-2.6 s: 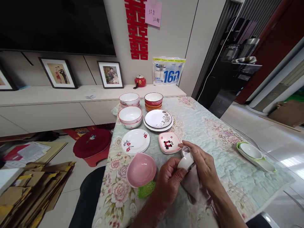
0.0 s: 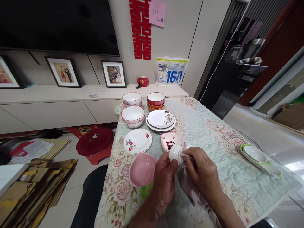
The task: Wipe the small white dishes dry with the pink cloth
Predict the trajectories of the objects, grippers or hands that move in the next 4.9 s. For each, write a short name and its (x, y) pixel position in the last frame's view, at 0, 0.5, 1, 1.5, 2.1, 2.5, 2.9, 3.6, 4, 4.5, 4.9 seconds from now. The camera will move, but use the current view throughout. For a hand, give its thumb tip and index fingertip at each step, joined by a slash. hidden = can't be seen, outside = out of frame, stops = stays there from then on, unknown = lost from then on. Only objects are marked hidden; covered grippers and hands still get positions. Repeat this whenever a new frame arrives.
small white dish: (177, 155) (176, 155) (177, 155) (178, 157) (180, 160) (184, 162) (180, 164) (186, 164) (179, 163) (183, 160) (180, 160)
pink cloth: (190, 184) (191, 187) (191, 188) (190, 187) (192, 185) (196, 185) (193, 188) (201, 187) (193, 188) (198, 183) (197, 185)
left hand: (181, 159)/(178, 155) (182, 160)/(180, 156) (183, 161)/(181, 157) (185, 162)/(182, 161) (184, 164)/(184, 166) (185, 169)/(184, 171) (184, 169)/(184, 171) (188, 164)/(187, 166) (185, 165)/(185, 166) (180, 156)/(181, 154) (181, 159)/(177, 145)
right hand: (186, 157)/(183, 156) (186, 158)/(182, 158) (186, 159)/(183, 161) (186, 159)/(181, 158) (187, 159)/(183, 159) (190, 153)/(186, 152) (185, 160)/(178, 158) (192, 155)/(186, 154) (186, 161)/(175, 154) (192, 158)/(189, 152) (186, 162)/(185, 160)

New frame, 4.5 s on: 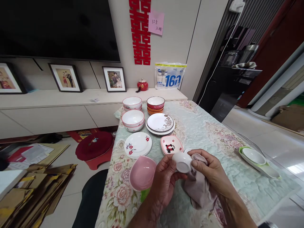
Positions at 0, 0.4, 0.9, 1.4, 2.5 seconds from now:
small white dish: (182, 162) (180, 163) (177, 165) (179, 171) (176, 171)
pink cloth: (198, 186) (197, 187) (198, 177) (190, 193) (180, 171)
left hand: (179, 159)/(181, 156) (181, 161)/(177, 148) (171, 152)/(184, 158) (176, 160)/(180, 152) (171, 153)/(185, 159)
right hand: (191, 160)/(188, 155) (186, 164)/(184, 162) (197, 163)/(196, 155) (183, 163)/(179, 164) (184, 166)/(176, 166)

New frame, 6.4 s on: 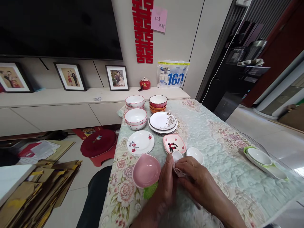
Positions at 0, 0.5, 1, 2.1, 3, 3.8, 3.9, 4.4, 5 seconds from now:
small white dish: hidden (188, 165) (178, 163) (185, 164) (181, 164) (180, 164) (183, 163) (181, 163) (188, 166)
pink cloth: (182, 174) (203, 186) (192, 188) (200, 186) (193, 194) (194, 192) (197, 187) (196, 188) (203, 188)
right hand: (179, 176)/(175, 175) (195, 161)/(192, 162) (183, 161)/(180, 159) (192, 155)/(189, 154) (184, 162)/(176, 153) (187, 160)/(181, 161) (191, 155)/(188, 154) (187, 161)/(184, 163) (196, 159)/(197, 162)

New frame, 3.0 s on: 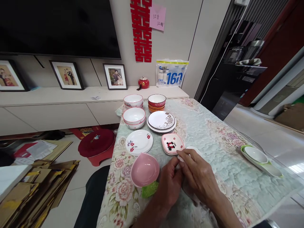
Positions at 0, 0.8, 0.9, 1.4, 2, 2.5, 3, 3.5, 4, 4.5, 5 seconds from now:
small white dish: (180, 163) (178, 163) (181, 161) (179, 162) (186, 165) (180, 163) (180, 161) (180, 165) (187, 165) (181, 165) (179, 162)
pink cloth: (191, 192) (192, 190) (195, 185) (194, 186) (201, 186) (195, 187) (195, 188) (194, 189) (201, 186) (195, 190) (192, 185)
right hand: (182, 161)/(174, 152) (185, 159)/(179, 160) (189, 154)/(186, 153) (185, 160)/(182, 162) (194, 158)/(195, 160) (187, 161)/(183, 161) (187, 161)/(184, 165) (186, 162)/(183, 164) (193, 153)/(188, 156) (186, 160)/(183, 161) (187, 160)/(180, 160)

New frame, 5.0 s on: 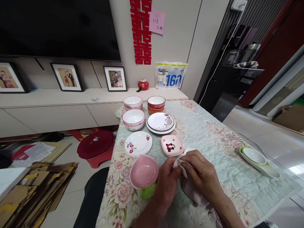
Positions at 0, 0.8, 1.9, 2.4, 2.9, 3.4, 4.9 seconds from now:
pink cloth: (191, 187) (194, 186) (194, 186) (194, 184) (192, 183) (195, 186) (197, 184)
left hand: (185, 166)/(184, 166) (182, 162)/(183, 156) (184, 165)/(184, 164) (183, 162)/(183, 159) (181, 161)/(182, 159) (182, 162)/(183, 159) (185, 164)/(185, 162)
right hand: (186, 162)/(179, 161) (190, 158)/(185, 154) (191, 157)/(184, 151) (191, 155)/(185, 151) (188, 158)/(184, 158) (190, 157)/(187, 157) (190, 155)/(183, 150)

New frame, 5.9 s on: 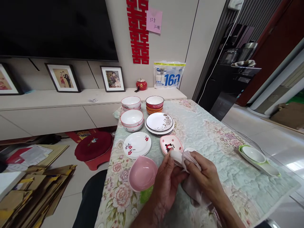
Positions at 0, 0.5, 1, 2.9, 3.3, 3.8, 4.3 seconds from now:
small white dish: (177, 158) (176, 162) hidden (174, 164) (187, 168) (179, 165) (182, 165)
pink cloth: (193, 184) (194, 187) (191, 192) (190, 192) (201, 191) (193, 186) (195, 187)
left hand: (175, 157)/(178, 151) (167, 153)/(178, 152) unknown
right hand: (185, 162)/(182, 163) (191, 160)/(185, 152) (183, 163)/(181, 169) (177, 177)/(172, 172) (191, 169)/(188, 170) (184, 162)/(182, 158) (190, 155)/(184, 151)

